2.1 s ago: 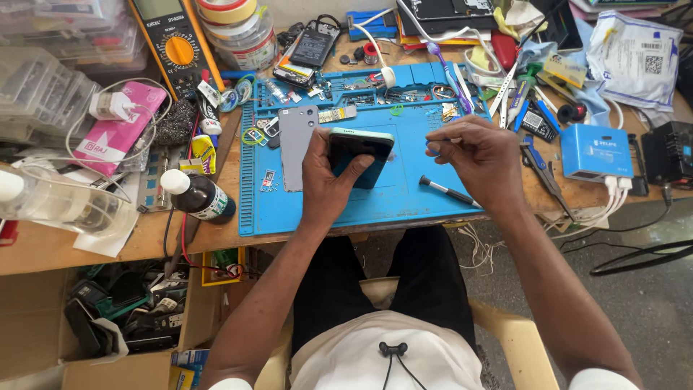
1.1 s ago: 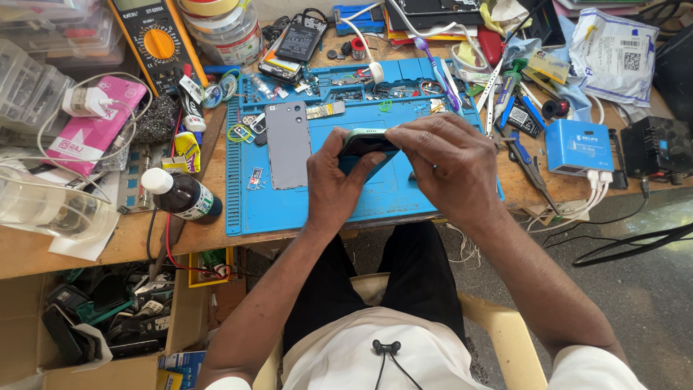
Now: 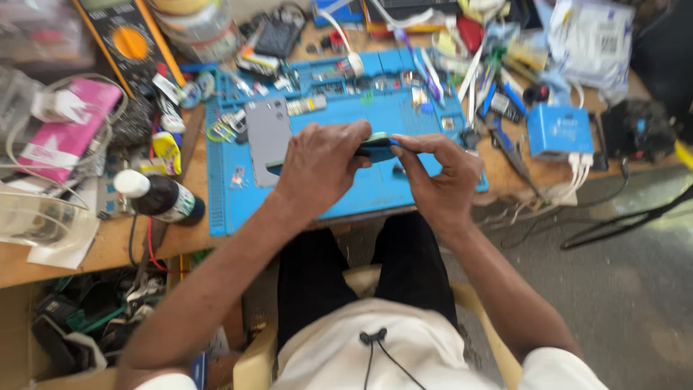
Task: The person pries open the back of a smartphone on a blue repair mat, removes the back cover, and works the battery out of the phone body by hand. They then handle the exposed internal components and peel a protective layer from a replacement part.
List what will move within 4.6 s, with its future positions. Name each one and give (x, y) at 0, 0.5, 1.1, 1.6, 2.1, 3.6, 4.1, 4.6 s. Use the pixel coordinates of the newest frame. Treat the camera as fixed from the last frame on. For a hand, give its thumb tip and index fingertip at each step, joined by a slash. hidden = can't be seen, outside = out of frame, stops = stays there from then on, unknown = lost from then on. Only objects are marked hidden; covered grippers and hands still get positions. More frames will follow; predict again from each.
smartphone body: (344, 155) (329, 174) (334, 175) (320, 133) (329, 167) (337, 183) stops
mint green phone frame: (344, 149) (330, 169) (334, 169) (326, 131) (329, 167) (337, 183) stops
grey and black motherboard cover plate: hidden hidden hidden hidden (295, 159) (304, 187) stops
blue plastic pry pick: (393, 142) (388, 166) (388, 163) (421, 142) stops
left hand: (367, 158)/(355, 143) (355, 183)/(352, 164) (359, 185)/(357, 163) (288, 108)/(302, 91) (236, 137)/(279, 112) (305, 212)/(294, 165) (307, 200)/(294, 165) (308, 210)/(294, 163)
right hand: (398, 147)/(402, 138) (384, 172)/(393, 168) (393, 169)/(395, 159) (388, 167)/(389, 138) (363, 200)/(371, 161) (381, 202)/(379, 194) (380, 200)/(378, 187) (384, 196)/(377, 165)

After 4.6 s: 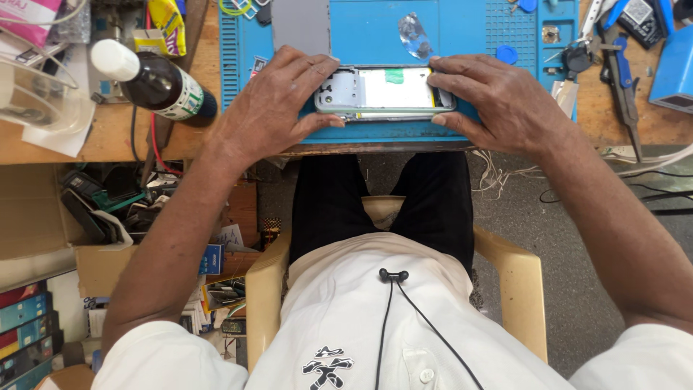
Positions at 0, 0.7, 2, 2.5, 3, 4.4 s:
mint green phone frame: (384, 89) (391, 50) (383, 24) (389, 17) (399, 10) (462, 16)
grey and black motherboard cover plate: (340, 89) (339, 95) (336, 100) (337, 99) (339, 97) (338, 109)
left hand: (341, 125)/(332, 60) (341, 132)/(315, 30) (332, 145)/(318, 74) (334, 144)/(318, 80) (338, 142)/(324, 81) (331, 103)/(359, 93)
right hand: (436, 120)/(436, 79) (448, 59)/(448, 56) (453, 7)/(447, 23) (460, 2)/(452, 20) outside/(461, 15) (493, 87)/(503, 74)

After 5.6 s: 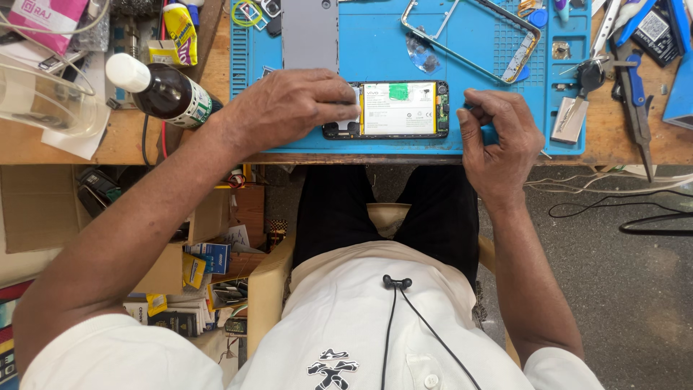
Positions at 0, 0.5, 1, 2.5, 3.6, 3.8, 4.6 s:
smartphone body: (386, 110) (386, 110) (386, 110) (386, 110) (384, 64) stops
white phone battery with green pull tab: (398, 109) (398, 109) (398, 109) (398, 109) (392, 84) stops
grey and black motherboard cover plate: (343, 121) (343, 121) (344, 116) (491, 30) stops
left hand: (333, 110)/(354, 110) (326, 116)/(349, 98) (349, 99)/(353, 100) (341, 146)/(325, 67) (382, 77)/(379, 39) (385, 76)/(379, 39) (379, 73)/(375, 38)
right hand: (457, 109)/(469, 95) (458, 111)/(469, 97) (404, 147)/(400, 121) (462, 107)/(453, 56) (426, 31)/(419, 22) (422, 35)/(422, 42) (506, 45)/(495, 57)

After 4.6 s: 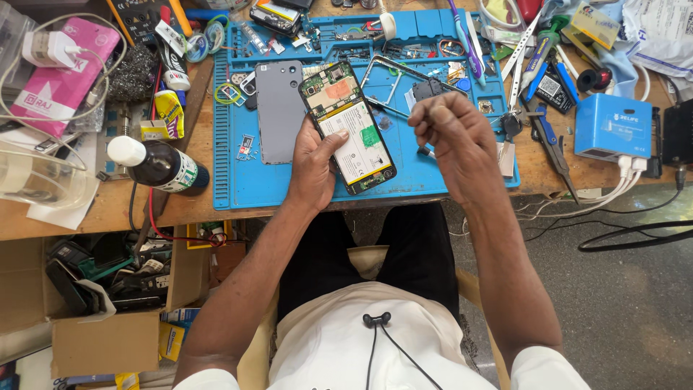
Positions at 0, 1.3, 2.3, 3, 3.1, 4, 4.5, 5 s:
smartphone body: (348, 128) (344, 123) (327, 117) (332, 123) (334, 124) (339, 126) (344, 127) (336, 125)
white phone battery with green pull tab: (355, 142) (353, 137) (332, 132) (336, 140) (338, 141) (344, 143) (347, 143) (340, 141)
left hand: (343, 133)/(338, 106) (337, 127)/(333, 99) (272, 116)/(343, 98) (283, 115)/(347, 96) (288, 115)/(350, 95) (301, 119)/(346, 108) (307, 121)/(354, 112) (294, 116)/(350, 98)
right hand: (439, 108)/(434, 117) (388, 170)/(390, 146) (320, 221)/(322, 168) (374, 135)/(381, 98) (394, 128)/(402, 97) (362, 108)/(355, 65) (382, 108)/(353, 51) (366, 146)/(366, 125)

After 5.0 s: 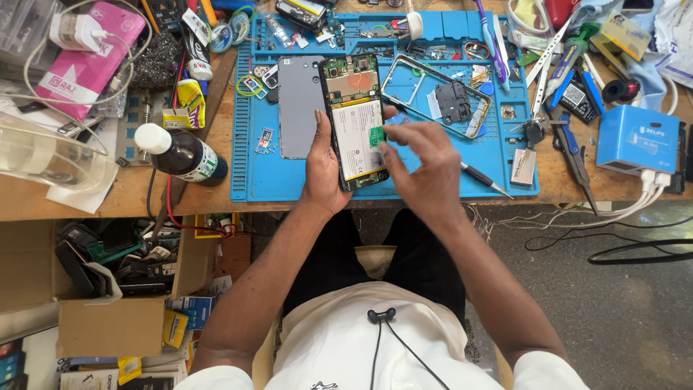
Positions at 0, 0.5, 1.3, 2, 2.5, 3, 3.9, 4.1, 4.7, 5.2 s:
left hand: (315, 112)/(370, 96) (317, 116)/(362, 95) (323, 117)/(363, 97) (326, 120)/(364, 97) (318, 117)/(365, 100) (315, 119)/(358, 96) (318, 119)/(359, 109) (318, 113)/(362, 105) (312, 111)/(365, 96) (311, 111)/(362, 94)
right hand: (384, 145)/(386, 125) (375, 149)/(377, 133) (380, 145)/(384, 138) (379, 141)/(381, 136) (393, 129)/(391, 135) (376, 142)/(387, 138) (387, 114)/(385, 121) (390, 115)/(388, 122) (398, 134)/(401, 115) (394, 137)/(391, 126)

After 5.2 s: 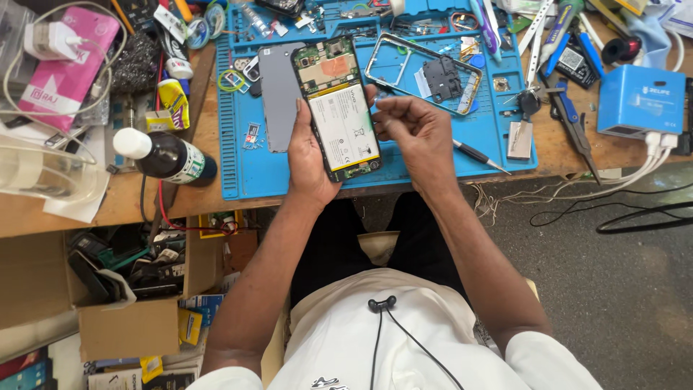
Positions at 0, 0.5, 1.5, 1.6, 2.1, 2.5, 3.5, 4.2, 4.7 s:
smartphone body: (337, 108) (331, 108) (341, 115) (341, 114) (338, 116) (340, 117) (343, 97) (347, 90) (274, 138)
white phone battery with green pull tab: (343, 126) (339, 127) (346, 136) (345, 135) (345, 136) (348, 137) (360, 135) (401, 88) (391, 68)
left hand: (296, 99)/(347, 77) (290, 102)/(335, 76) (300, 109)/(353, 90) (300, 109)/(352, 86) (298, 113)/(348, 86) (295, 108)/(358, 94) (310, 93)/(364, 84) (354, 100)/(334, 70) (238, 140)/(247, 106)
right hand: (385, 119)/(381, 108) (378, 134)/(376, 134) (376, 136)/(367, 147) (375, 136)/(367, 134) (373, 133)/(379, 130) (378, 130)/(379, 130) (394, 143)/(394, 140) (402, 103)/(411, 74) (398, 72)/(410, 30)

